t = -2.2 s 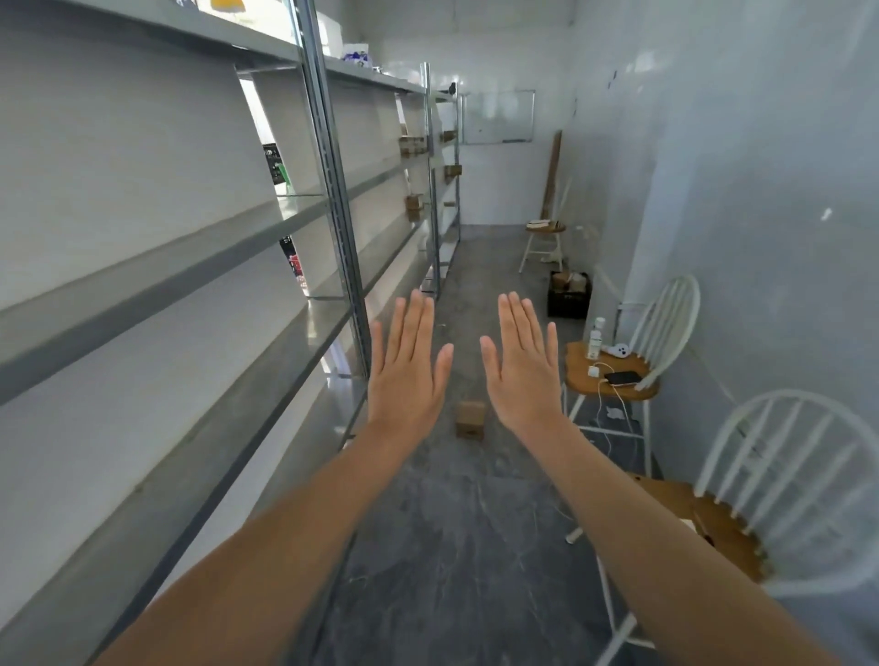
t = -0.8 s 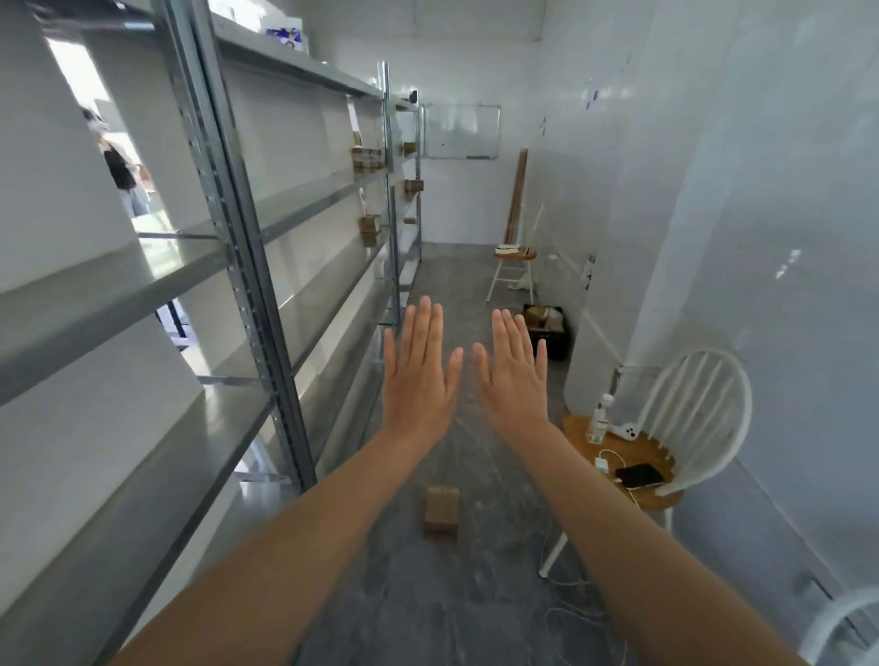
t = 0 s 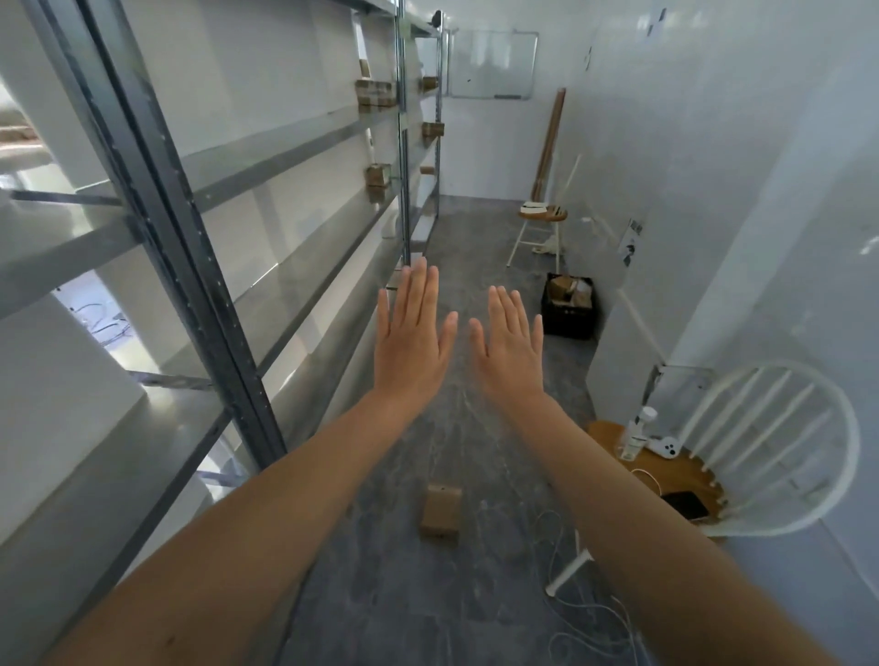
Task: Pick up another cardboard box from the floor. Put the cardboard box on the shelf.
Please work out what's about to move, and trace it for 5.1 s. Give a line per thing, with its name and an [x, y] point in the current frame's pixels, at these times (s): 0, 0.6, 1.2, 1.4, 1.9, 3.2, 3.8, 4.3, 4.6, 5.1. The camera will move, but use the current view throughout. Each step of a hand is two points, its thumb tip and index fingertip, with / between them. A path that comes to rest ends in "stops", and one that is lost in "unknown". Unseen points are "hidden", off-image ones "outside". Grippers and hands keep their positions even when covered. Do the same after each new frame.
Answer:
small brown cardboard box with green note: [441, 509] [441, 509] [441, 509] [441, 509] [441, 509] [444, 510] [431, 430] [428, 325] [429, 275] [410, 256]
left hand: [449, 312]/[426, 269] [398, 280]/[387, 251] [413, 314]/[403, 297] [423, 332]/[412, 319] [419, 390]/[412, 387] [423, 497]/[424, 507] [406, 424]/[410, 431] [399, 320]/[400, 319] [398, 270]/[392, 264] [371, 247]/[363, 238]
right hand: [478, 319]/[499, 288] [411, 281]/[430, 264] [432, 322]/[443, 311] [454, 341]/[462, 333] [461, 391]/[465, 385] [461, 497]/[459, 513] [454, 415]/[447, 430] [457, 309]/[446, 323] [461, 258]/[446, 273] [447, 256]/[433, 254]

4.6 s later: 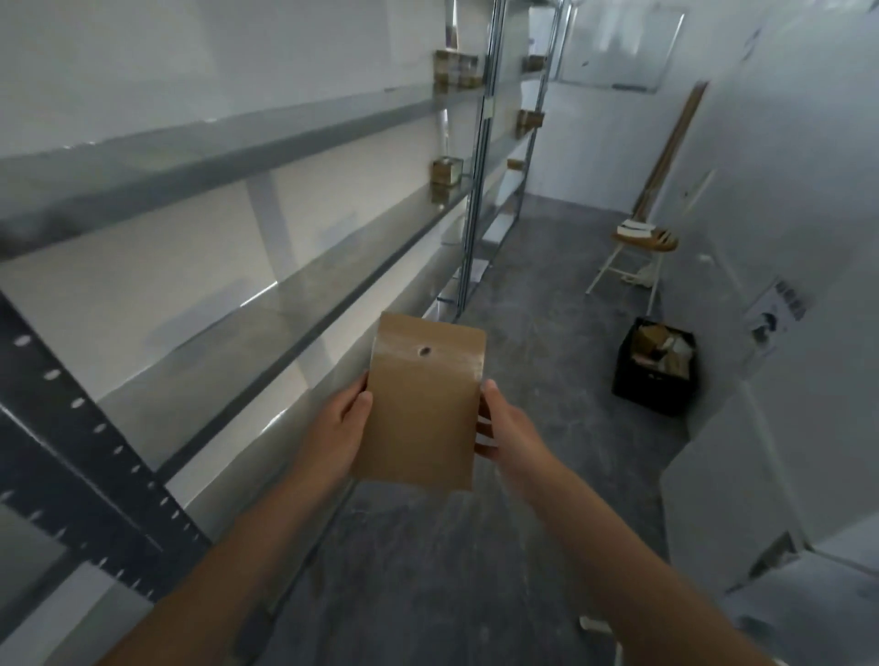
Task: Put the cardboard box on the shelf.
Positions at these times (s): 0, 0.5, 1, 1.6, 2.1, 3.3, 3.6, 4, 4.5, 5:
small brown cardboard box with green note: [422, 401] [348, 417] [322, 449] [263, 449] [264, 461] [270, 477] [289, 490] [281, 492] [299, 504] [284, 489]
left hand: [365, 388]/[366, 366] [257, 399]/[268, 359] [214, 449]/[220, 397] [180, 471]/[191, 423] [159, 496]/[165, 454] [161, 513]/[209, 494] [184, 498]/[229, 480] [174, 502]/[226, 466] [207, 518]/[212, 465] [168, 518]/[212, 470]
right hand: [486, 381]/[460, 394] [440, 413]/[418, 396] [421, 431]/[396, 412] [357, 436]/[369, 396] [347, 439]/[337, 417] [355, 451]/[334, 429] [370, 456]/[344, 444] [362, 458]/[345, 423] [387, 441]/[350, 459] [369, 466]/[349, 441]

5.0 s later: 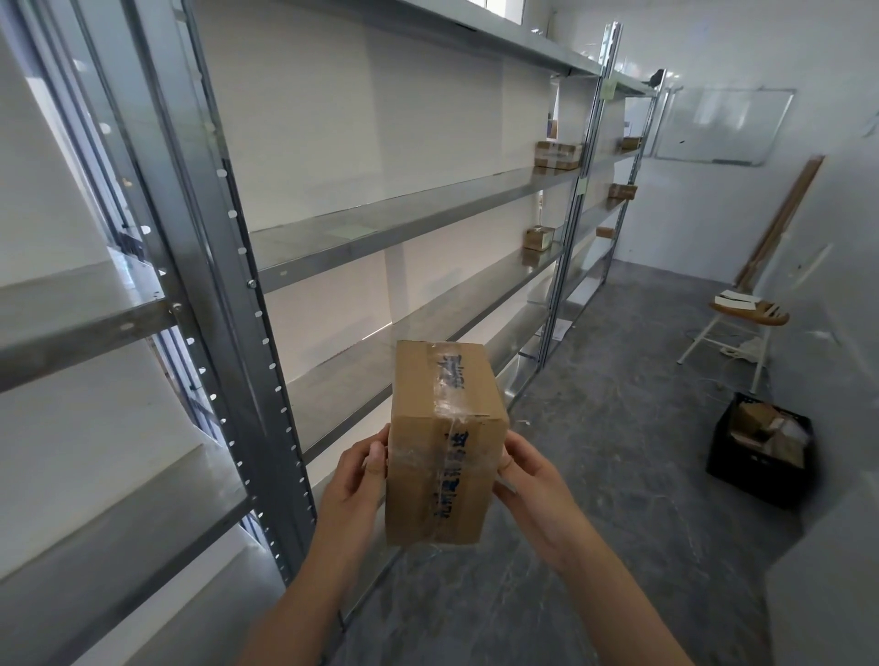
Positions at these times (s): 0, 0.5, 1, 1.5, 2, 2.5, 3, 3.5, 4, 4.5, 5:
small brown cardboard box with green note: [444, 442] [454, 434] [440, 430] [455, 456] [444, 452] [445, 435] [441, 428] [450, 457] [440, 468] [421, 479] [410, 488]
left hand: [378, 446]/[393, 429] [392, 458]/[399, 427] [372, 449]/[390, 430] [395, 473]/[398, 433] [382, 453]/[394, 445] [393, 476]/[396, 453] [387, 468]/[386, 467] [401, 505]/[389, 433] [387, 492]/[386, 456] [383, 492]/[378, 466] [360, 482]/[374, 470]
right hand: [491, 445]/[475, 428] [499, 441]/[481, 443] [490, 447]/[471, 441] [500, 435]/[484, 442] [495, 440]/[476, 446] [501, 442]/[486, 457] [497, 445]/[482, 461] [504, 445]/[488, 419] [488, 470]/[475, 442] [475, 482]/[475, 455] [451, 477]/[484, 430]

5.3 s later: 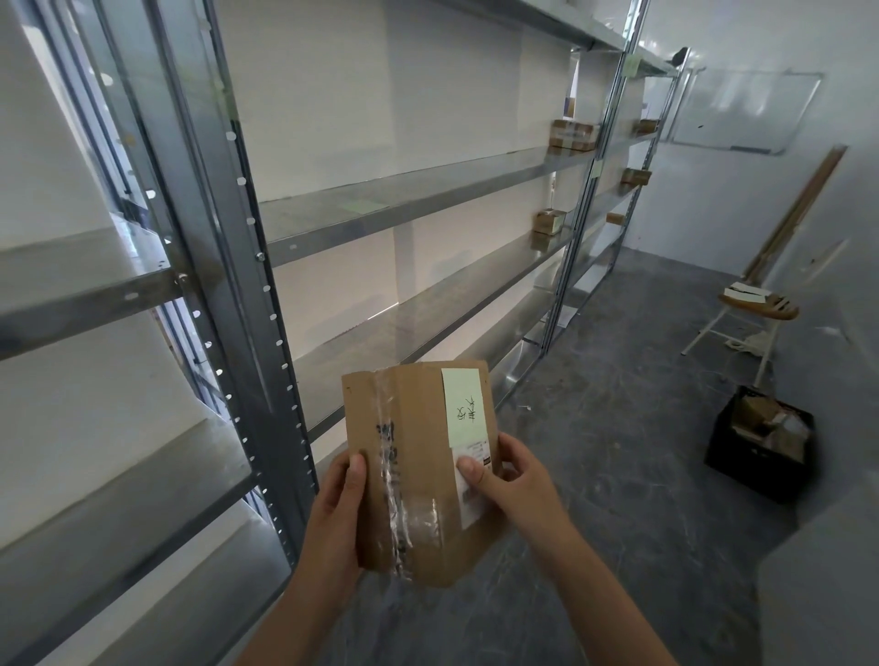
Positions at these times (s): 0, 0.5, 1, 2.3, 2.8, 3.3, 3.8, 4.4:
small brown cardboard box with green note: [420, 471] [420, 467] [429, 458] [448, 447] [453, 479] [466, 526] [439, 484] [337, 489]
left hand: [360, 457]/[374, 443] [344, 457]/[348, 444] [361, 465]/[372, 454] [400, 482]/[387, 463] [340, 461]/[387, 454] [356, 460]/[393, 478] [314, 480]/[357, 478] [239, 634]/[256, 549]
right hand: [463, 464]/[475, 433] [485, 444]/[469, 431] [509, 437]/[479, 425] [535, 441]/[535, 419] [534, 439]/[510, 452] [523, 437]/[494, 462] [545, 411]/[504, 426] [417, 449]/[396, 424]

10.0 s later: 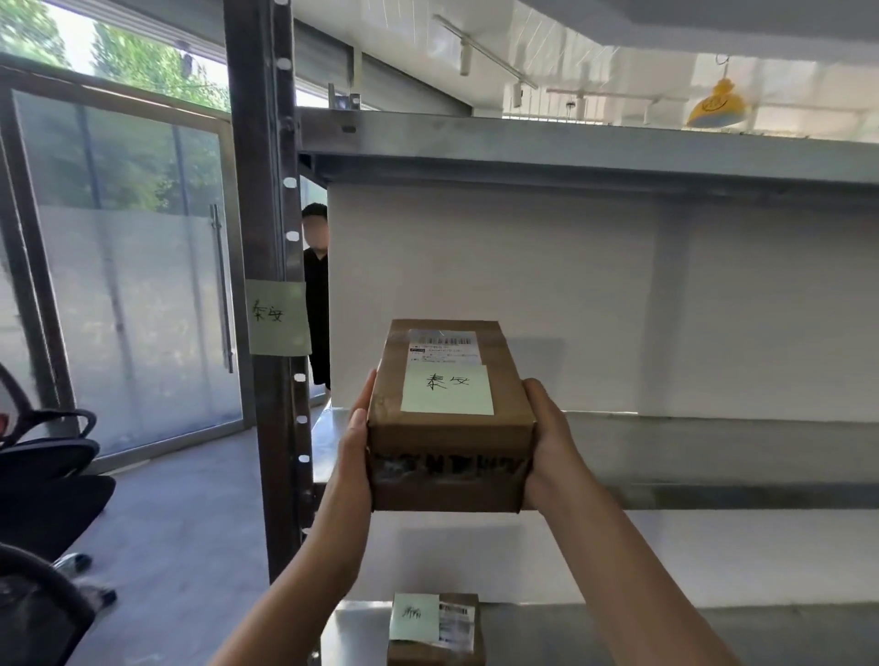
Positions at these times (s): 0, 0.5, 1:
small brown cardboard box with green note: [448, 415] [465, 416] [470, 416]
left hand: [354, 379]/[375, 360] [400, 384]/[418, 389] [417, 385]/[433, 394]

